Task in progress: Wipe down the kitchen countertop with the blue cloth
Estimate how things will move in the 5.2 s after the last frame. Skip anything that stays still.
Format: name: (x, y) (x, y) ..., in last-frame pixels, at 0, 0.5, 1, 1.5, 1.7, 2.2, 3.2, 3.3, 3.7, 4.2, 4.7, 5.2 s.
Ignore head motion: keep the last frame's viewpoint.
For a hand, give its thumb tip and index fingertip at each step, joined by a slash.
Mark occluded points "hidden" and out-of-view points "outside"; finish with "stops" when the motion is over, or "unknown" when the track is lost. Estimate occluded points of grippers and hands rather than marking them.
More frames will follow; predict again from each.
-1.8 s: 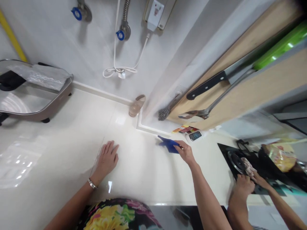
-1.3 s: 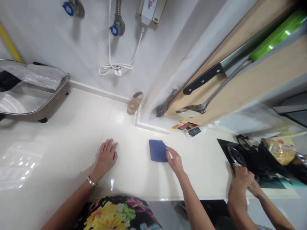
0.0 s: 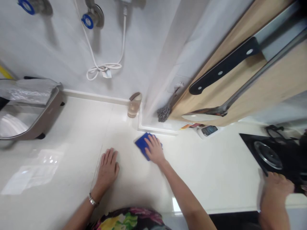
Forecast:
blue cloth: (146, 145) (183, 147) (151, 165) (186, 195) (198, 190) (201, 171) (190, 135) (189, 137) (185, 147) (142, 168) (133, 174) (132, 178)
left hand: (116, 164)/(117, 153) (117, 163)/(117, 152) (117, 164)/(118, 153) (117, 164)/(118, 153) (117, 164)/(118, 153) (117, 163)/(119, 151) (116, 162)/(119, 151) (116, 162)/(119, 151) (116, 162)/(118, 151) (118, 163)/(117, 152) (121, 167)/(120, 161) (125, 178)/(128, 175)
right hand: (146, 149)/(145, 139) (180, 147)/(185, 142) (147, 168)/(152, 157) (184, 196)/(188, 185) (196, 188)/(202, 181) (198, 168)/(205, 165) (187, 132)/(191, 130) unknown

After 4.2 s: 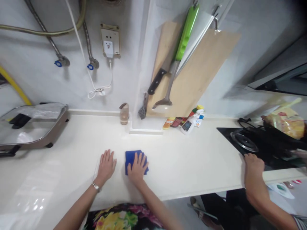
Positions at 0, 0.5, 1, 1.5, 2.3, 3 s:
blue cloth: (136, 162) (128, 168) (127, 169) (129, 162) (126, 163) (127, 157)
left hand: (115, 160)/(114, 153) (118, 164)/(117, 160) (121, 167)/(123, 166) (124, 152)/(124, 152) (119, 176)/(120, 175) (120, 153)/(122, 149)
right hand: (131, 165)/(137, 154) (144, 175)/(142, 168) (132, 164)/(133, 153) (137, 157)/(134, 156) (135, 178)/(130, 174) (147, 158)/(149, 153)

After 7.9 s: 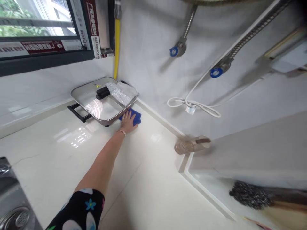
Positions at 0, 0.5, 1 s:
blue cloth: (131, 117) (112, 140) (103, 175)
left hand: (137, 124)/(134, 114) (121, 150)/(117, 137) (110, 188)/(110, 169)

